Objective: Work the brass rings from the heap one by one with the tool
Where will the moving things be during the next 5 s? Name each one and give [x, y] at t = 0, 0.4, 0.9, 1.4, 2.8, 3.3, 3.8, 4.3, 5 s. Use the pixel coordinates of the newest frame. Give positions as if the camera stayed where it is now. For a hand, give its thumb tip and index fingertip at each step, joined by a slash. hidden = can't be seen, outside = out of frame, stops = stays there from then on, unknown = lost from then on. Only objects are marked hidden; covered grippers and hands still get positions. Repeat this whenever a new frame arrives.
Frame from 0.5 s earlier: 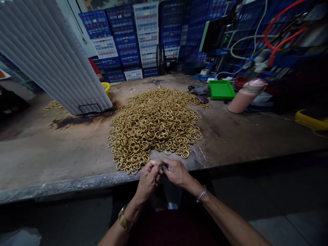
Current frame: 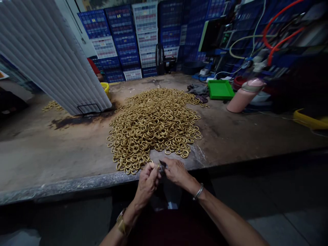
small dark hand tool: [163, 164] [167, 154] [168, 156] [172, 159] [164, 164] [151, 161] [161, 162] [163, 164] [157, 170]
bunch of brass rings: hidden [152, 181] [151, 180] hidden hidden [144, 191] hidden hidden hidden
brass ring: hidden hidden [166, 159] [163, 166] [160, 169] hidden hidden hidden hidden
left hand: [159, 167]/[159, 175] [155, 166]/[156, 168] [154, 166]/[155, 170] [163, 171]/[164, 164] [161, 169]/[160, 176] [147, 178]/[149, 178] [149, 169]/[150, 169] [154, 168]/[155, 172] [153, 166]/[154, 173]
right hand: [166, 167]/[163, 165] [169, 158]/[168, 154] [167, 159]/[167, 155] [166, 161]/[167, 163] [166, 167]/[163, 168] [149, 164]/[150, 160] [156, 162]/[156, 163] [155, 164]/[157, 166] [160, 173]/[157, 173]

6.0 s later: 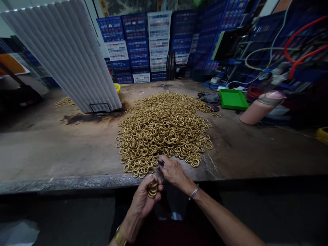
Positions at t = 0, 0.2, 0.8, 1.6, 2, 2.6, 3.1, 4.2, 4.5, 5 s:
small dark hand tool: [161, 163] [170, 171] [174, 173] [171, 177] [169, 179] [169, 157] [169, 154] [178, 170] [179, 168] [171, 176]
bunch of brass rings: [152, 190] [155, 188] hidden hidden hidden [156, 193] [156, 188] [164, 186] [164, 187] hidden
brass ring: hidden [163, 173] [165, 176] [164, 175] [164, 176] [160, 180] hidden hidden hidden hidden
brass ring: hidden hidden hidden hidden hidden hidden [165, 156] [168, 173] stops
left hand: [155, 177]/[156, 179] [158, 174]/[159, 179] [166, 177]/[167, 181] [163, 175]/[163, 182] [164, 177]/[164, 184] [159, 177]/[164, 182] [157, 176]/[159, 179] [168, 172]/[168, 177] [168, 173]/[167, 178] [168, 175]/[166, 181]
right hand: [162, 166]/[161, 164] [166, 171]/[164, 171] [165, 172]/[167, 178] [167, 178]/[166, 182] [168, 182]/[167, 185] [170, 160]/[169, 156] [169, 156]/[168, 154] [170, 170]/[169, 173] [172, 168]/[172, 172] [173, 179]/[170, 180]

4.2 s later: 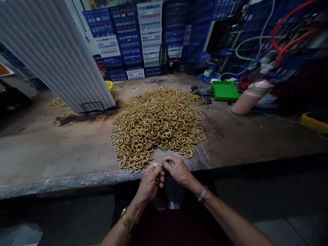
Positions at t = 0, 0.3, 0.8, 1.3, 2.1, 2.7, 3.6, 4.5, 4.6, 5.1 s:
small dark hand tool: [171, 163] [173, 160] [166, 169] [167, 168] [170, 161] [171, 164] [169, 162] [170, 159] [170, 160] [169, 164]
brass ring: [161, 166] [163, 166] [162, 166] [161, 167] [162, 167] [159, 165] [160, 169] [163, 171] [163, 172] [161, 173]
left hand: [161, 165]/[162, 170] [161, 166]/[161, 170] [161, 167]/[160, 173] [159, 168]/[160, 172] [160, 170]/[160, 172] [156, 164]/[154, 168] [158, 165]/[157, 169] [160, 166]/[163, 169] [160, 166]/[162, 169] [161, 168]/[159, 170]
right hand: [163, 162]/[163, 166] [166, 160]/[166, 164] [168, 171]/[165, 172] [165, 170]/[165, 173] [165, 162]/[165, 166] [163, 163]/[164, 167] [161, 163]/[159, 161] [162, 161]/[165, 167] [161, 162]/[164, 168] [161, 164]/[162, 170]

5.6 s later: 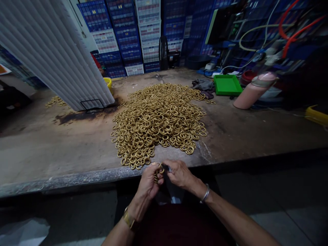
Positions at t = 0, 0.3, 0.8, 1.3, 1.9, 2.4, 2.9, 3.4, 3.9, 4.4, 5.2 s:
small dark hand tool: [166, 167] [167, 164] [195, 149] [181, 147] [170, 156] [173, 156] [169, 162] [166, 160] [180, 154] stops
brass ring: hidden hidden hidden [178, 151] [162, 157] [163, 161] [162, 161] [161, 165] [162, 167] hidden hidden
left hand: [161, 163]/[159, 166] [162, 167]/[160, 171] [166, 185]/[162, 189] [177, 192]/[177, 193] [162, 157]/[163, 161] [164, 161]/[165, 165] [161, 162]/[162, 166] [160, 165]/[162, 169] [161, 164]/[163, 163] [167, 162]/[166, 162] [168, 157]/[167, 154]
right hand: [168, 171]/[165, 171] [171, 169]/[167, 167] [192, 149]/[193, 147] [182, 150]/[180, 147] [164, 155]/[163, 157] [164, 156]/[165, 160] [166, 162]/[164, 165] [170, 165]/[166, 163] [179, 156]/[179, 152] [181, 156]/[179, 152] [178, 156]/[175, 155]

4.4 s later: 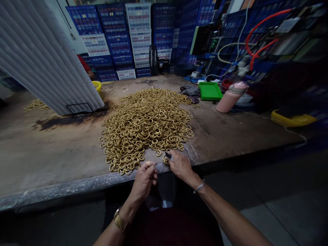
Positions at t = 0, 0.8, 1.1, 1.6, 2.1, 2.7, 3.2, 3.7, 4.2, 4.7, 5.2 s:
small dark hand tool: [168, 155] [169, 157] [169, 158] [166, 157] [165, 160] [157, 163] [166, 153] [164, 155] [162, 162] [165, 158] [156, 168]
brass ring: [166, 160] [164, 155] [159, 157] [156, 163] [155, 165] [153, 167] hidden hidden hidden hidden hidden
brass ring: hidden hidden hidden hidden hidden hidden hidden [161, 158] [153, 165] stops
left hand: [156, 165]/[155, 165] [156, 160]/[156, 157] [161, 159]/[162, 156] [156, 163]/[157, 166] [153, 165]/[154, 169] [153, 168]/[153, 174] [149, 167]/[152, 167] [153, 164]/[153, 164] [154, 167]/[155, 168] [152, 165]/[153, 170] [153, 164]/[154, 171]
right hand: [170, 159]/[168, 155] [167, 158]/[164, 158] [160, 158]/[161, 162] [158, 158]/[159, 163] [157, 161]/[157, 165] [158, 167]/[155, 167] [165, 154]/[166, 152] [161, 156]/[162, 156] [154, 163]/[157, 164] [158, 161]/[158, 165] [159, 171]/[155, 171]

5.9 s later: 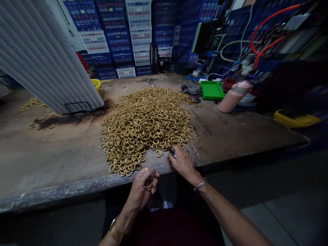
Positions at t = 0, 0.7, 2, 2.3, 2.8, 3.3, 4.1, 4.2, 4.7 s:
small dark hand tool: [172, 152] [159, 166] [164, 163] [158, 171] [158, 164] [159, 152] [161, 164] [161, 163] [164, 162]
bunch of brass rings: [149, 184] hidden hidden hidden hidden [146, 184] [143, 176] [143, 177] hidden
brass ring: [163, 160] [154, 166] [153, 169] [152, 169] [152, 171] hidden hidden hidden hidden
brass ring: hidden hidden hidden hidden hidden [157, 155] [152, 167] stops
right hand: [170, 154]/[171, 152] [155, 166]/[155, 168] [157, 163]/[156, 168] [158, 172]/[157, 175] [160, 167]/[157, 166] [159, 155]/[161, 152] [154, 164]/[155, 169] [154, 163]/[155, 170] [157, 162]/[157, 167]

